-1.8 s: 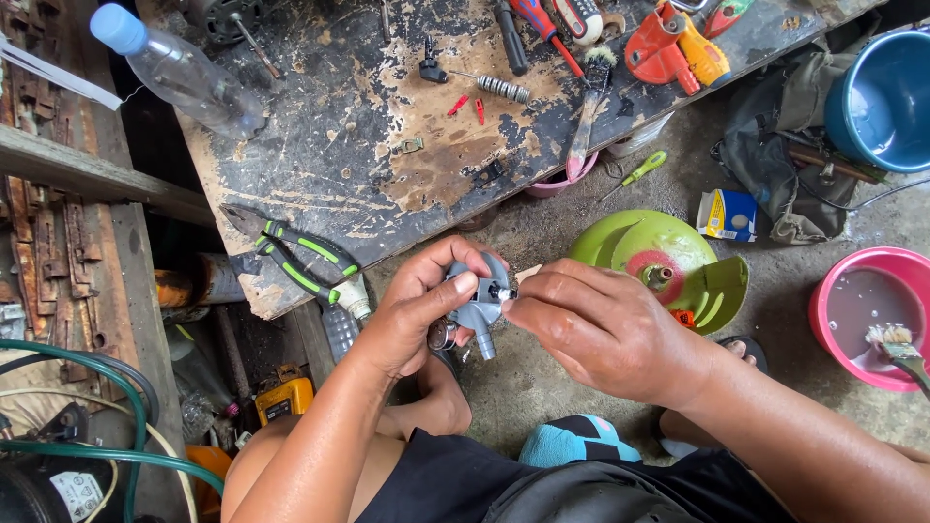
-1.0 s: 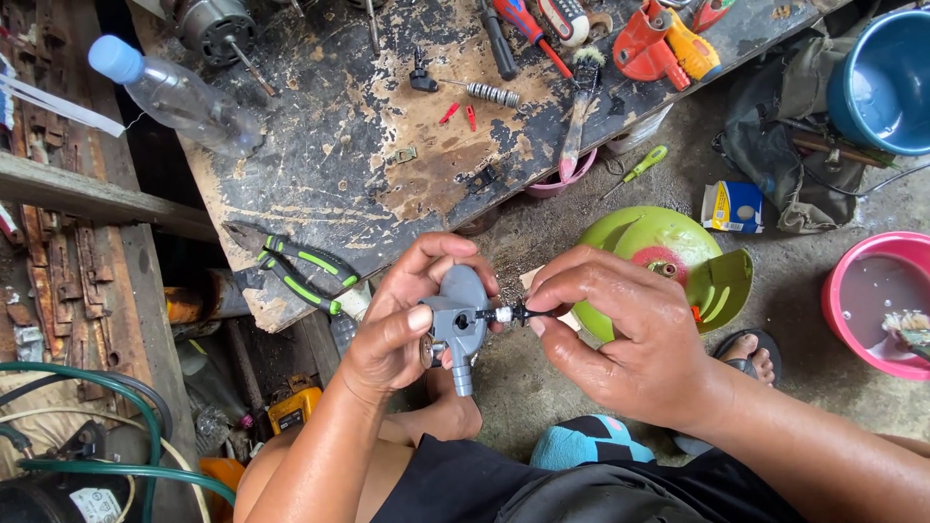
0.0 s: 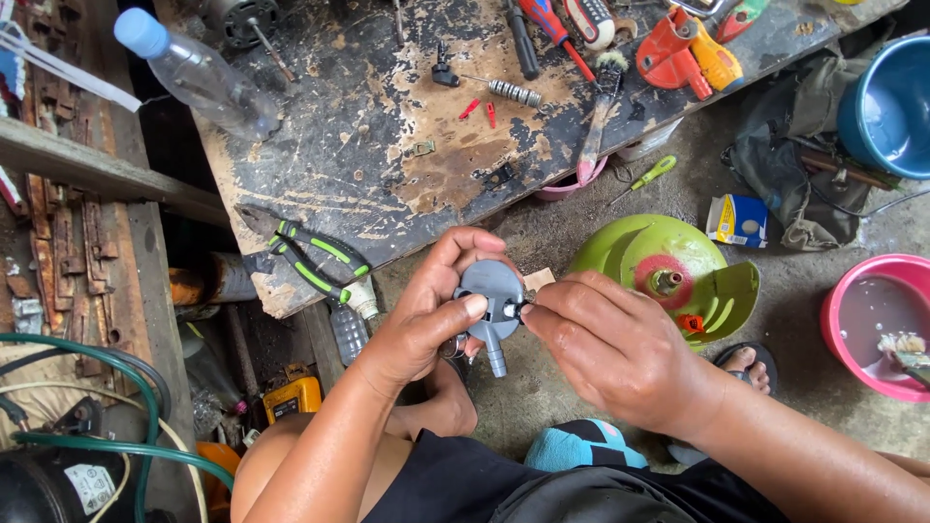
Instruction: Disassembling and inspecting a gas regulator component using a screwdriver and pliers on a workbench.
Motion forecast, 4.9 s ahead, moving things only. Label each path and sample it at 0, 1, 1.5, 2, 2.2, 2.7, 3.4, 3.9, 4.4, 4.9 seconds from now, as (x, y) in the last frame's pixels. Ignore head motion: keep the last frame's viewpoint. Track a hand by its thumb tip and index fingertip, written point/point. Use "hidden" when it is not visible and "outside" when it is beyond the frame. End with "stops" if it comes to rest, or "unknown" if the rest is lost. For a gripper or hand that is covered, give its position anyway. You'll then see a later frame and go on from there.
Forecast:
grey gas regulator: (488, 301) (475, 288) (475, 283) (489, 302) (490, 298) (467, 306) (508, 319) (466, 302) (460, 299) (454, 295)
black regulator knob with shaft: (520, 308) (510, 284) (521, 283) (522, 293) (523, 296) (525, 306) (543, 328) (523, 299) (505, 288) (500, 281)
left hand: (486, 300)/(501, 250) (485, 291)/(482, 229) (486, 292)/(482, 219) (491, 334)/(487, 243) (496, 333)/(486, 238) (495, 322)/(466, 217) (521, 345)/(519, 293) (487, 314)/(460, 216) (460, 288)/(457, 230) (451, 294)/(455, 223)
right hand: (535, 324)/(530, 312) (516, 290)/(503, 280) (520, 288)/(526, 303) (524, 286)/(528, 315) (526, 282)/(523, 312) (524, 304)/(534, 315) (532, 291)/(539, 333) (517, 306)/(528, 309) (507, 298)/(521, 293) (499, 289)/(512, 288)

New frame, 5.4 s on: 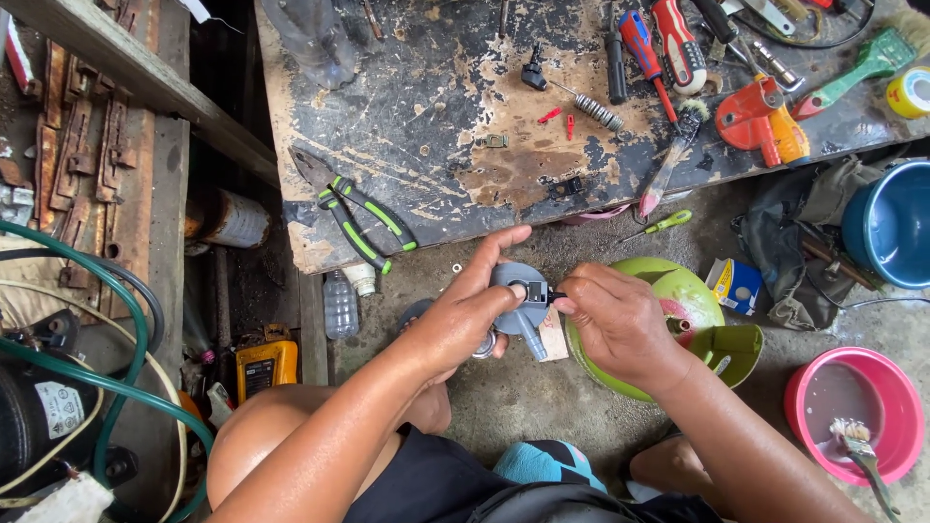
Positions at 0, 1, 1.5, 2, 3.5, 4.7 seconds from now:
grey gas regulator: (517, 296) (485, 234) (469, 220) (472, 218) (725, 247) (702, 251)
black regulator knob with shaft: (554, 295) (518, 218) (517, 214) (516, 209) hidden (717, 259)
left hand: (519, 296)/(531, 233) (513, 238)/(499, 203) (496, 211)/(481, 189) (502, 207)/(488, 191) (754, 224)/(730, 221) (717, 247)/(695, 227)
right hand: (557, 302)/(563, 304) (579, 134)/(580, 124) (587, 115)/(576, 116) (562, 111)/(561, 117) unknown

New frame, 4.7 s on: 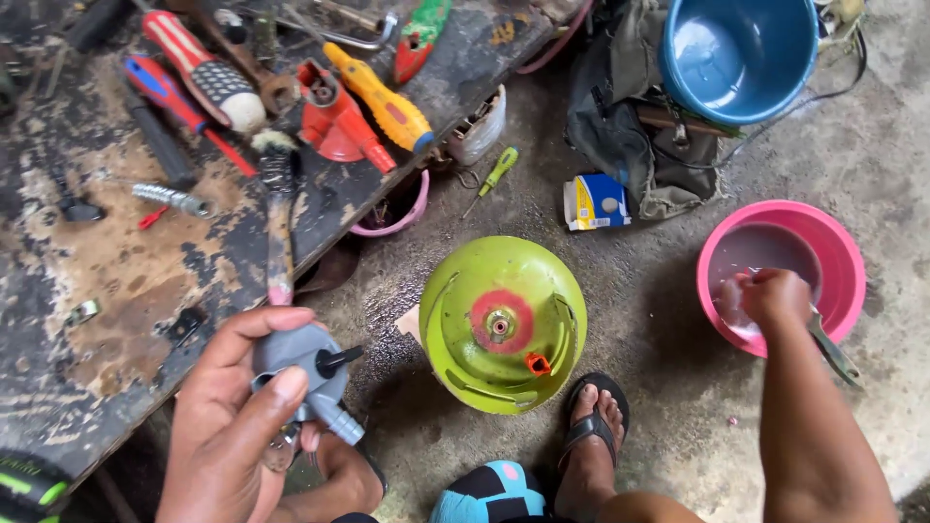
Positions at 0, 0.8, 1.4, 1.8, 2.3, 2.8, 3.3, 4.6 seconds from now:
grey gas regulator: (301, 372) (233, 429) (70, 445) (50, 464) outside (19, 501) (75, 463) (119, 493)
black regulator knob with shaft: (339, 359) (275, 403) (99, 425) (61, 450) (1, 486) (29, 480) (85, 462) (195, 436)
small red plastic pin: hidden hidden (97, 469) (104, 451) hidden hidden hidden hidden
left hand: (297, 371)/(306, 323) (248, 421)/(251, 382) (92, 452)/(33, 403) (77, 474)/(5, 427) (9, 501)/outside (17, 500)/outside (50, 448)/(85, 427) (100, 502)/(131, 438)
right hand: (742, 278)/(744, 284) (734, 277)/(721, 260) (132, 471)/(131, 493) (113, 443)/(134, 466) (82, 466)/(94, 475) (70, 442)/(96, 456) (87, 467)/(72, 441) (179, 454)/(216, 439)

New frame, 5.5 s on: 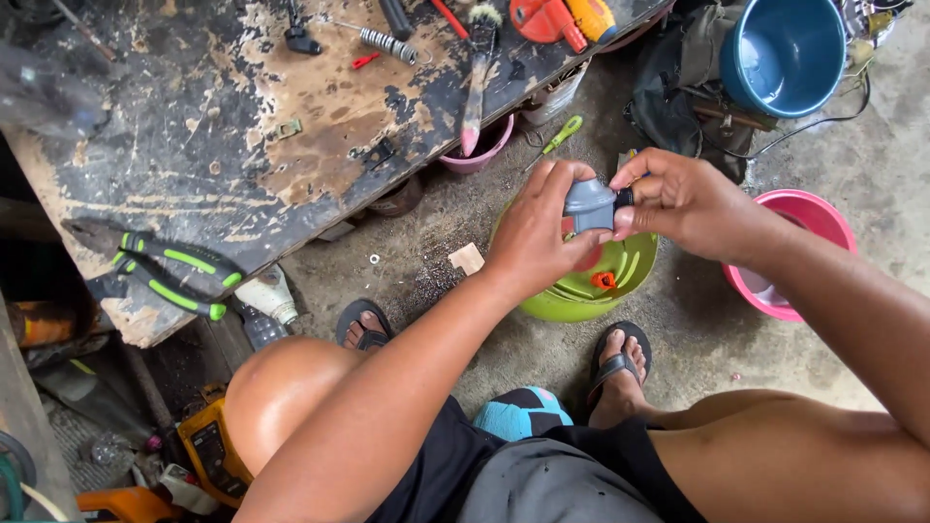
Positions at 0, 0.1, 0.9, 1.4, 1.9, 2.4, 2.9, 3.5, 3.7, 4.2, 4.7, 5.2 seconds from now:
grey gas regulator: (589, 206) (593, 203) (572, 220) (558, 224) (565, 226) (595, 238) (590, 239) hidden hidden hidden hidden (592, 235)
black regulator knob with shaft: (622, 198) (631, 193) (604, 198) (593, 197) (599, 202) (634, 226) (617, 232) hidden hidden hidden hidden (624, 233)
left hand: (602, 238)/(589, 181) (616, 230)/(598, 173) (602, 246)/(583, 187) (585, 243)/(578, 188) (569, 245)/(585, 192) (607, 276)/(606, 207) (597, 250)/(609, 210) (650, 197)/(631, 162) (655, 197)/(631, 156) (656, 195)/(625, 151) (651, 193)/(616, 147) (592, 192)/(593, 156)
right hand: (619, 219)/(610, 194) (623, 221)/(613, 187) (610, 207)/(611, 227) (598, 201)/(609, 234) (603, 215)/(590, 224) (635, 231)/(623, 234) (621, 232)/(612, 228) (620, 249)/(626, 250) (624, 249)/(628, 255) (616, 240)/(620, 247) (630, 240)/(629, 241) (626, 245)/(618, 195)

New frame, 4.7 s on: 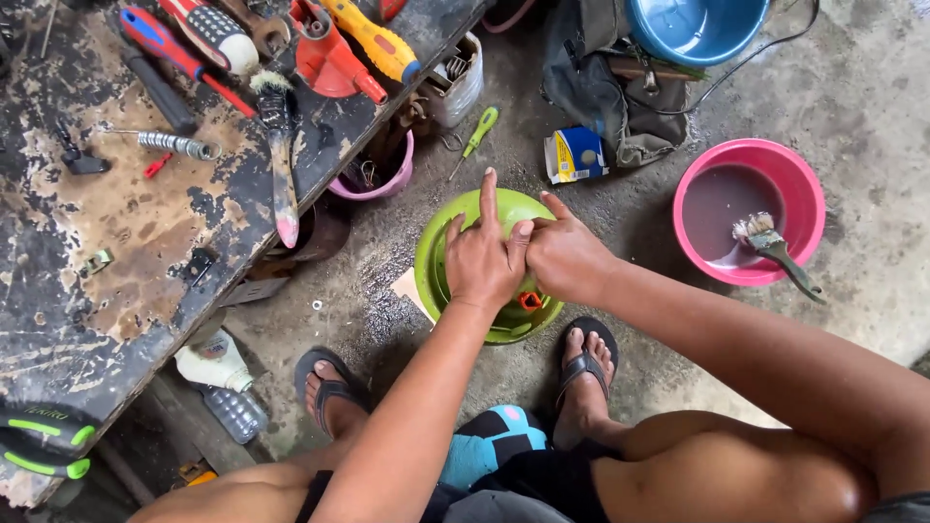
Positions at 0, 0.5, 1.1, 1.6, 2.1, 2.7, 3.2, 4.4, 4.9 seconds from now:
left hand: (529, 221)/(487, 173) (447, 246)/(449, 199) (371, 303)/(371, 262) (491, 306)/(481, 225) (476, 302)/(493, 218) (475, 295)/(488, 215) (476, 295)/(485, 215) (483, 219)/(487, 217) (486, 223)/(493, 222)
right hand: (537, 259)/(540, 258) (522, 275)/(507, 220) (495, 291)/(497, 223) (502, 304)/(496, 216) (518, 274)/(507, 248) (526, 258)/(518, 261) (518, 253)/(516, 257) (519, 244)/(506, 243) (516, 236)/(509, 251)

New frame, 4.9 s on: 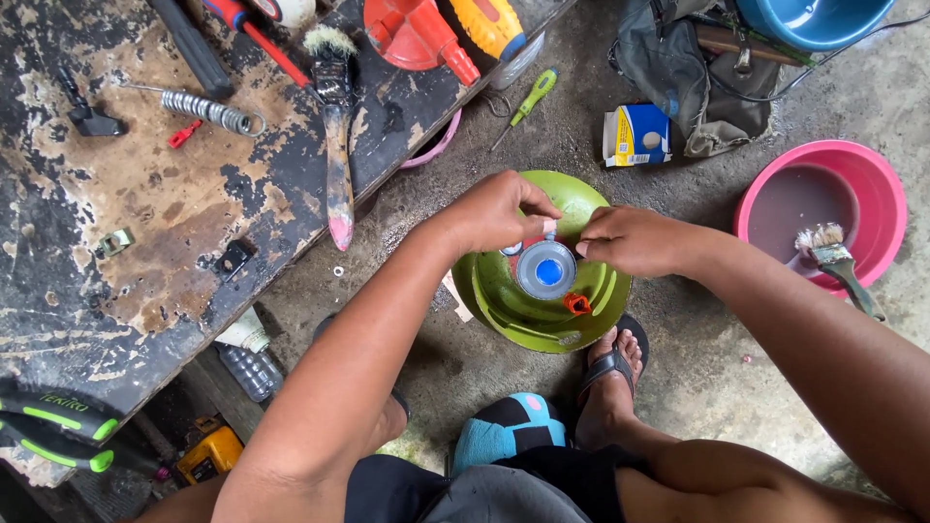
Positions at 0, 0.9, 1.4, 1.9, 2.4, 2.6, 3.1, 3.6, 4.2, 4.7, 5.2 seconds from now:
grey gas regulator: (546, 270) (542, 271) (546, 274) (555, 284) (543, 268) (549, 266) (558, 273) (561, 284) (562, 278) (559, 274) (548, 277)
left hand: (552, 222)/(557, 221) (554, 233)/(557, 221) (558, 234)/(558, 223) (545, 239)/(555, 234) (561, 246)/(561, 215) (550, 288)/(558, 218) (542, 295)/(548, 239) (543, 282)/(550, 238) (533, 276)/(545, 237) (538, 294)/(544, 244) (553, 294)/(552, 245)
right hand: (582, 240)/(569, 253) (581, 260)/(587, 263) (587, 266)/(576, 263) (589, 264)/(581, 259) (589, 261)/(578, 258) (591, 267)/(575, 256) (584, 264)/(574, 261) (582, 268)/(575, 271) (576, 258)/(574, 256) (590, 263)/(585, 264) (580, 283)/(571, 254)

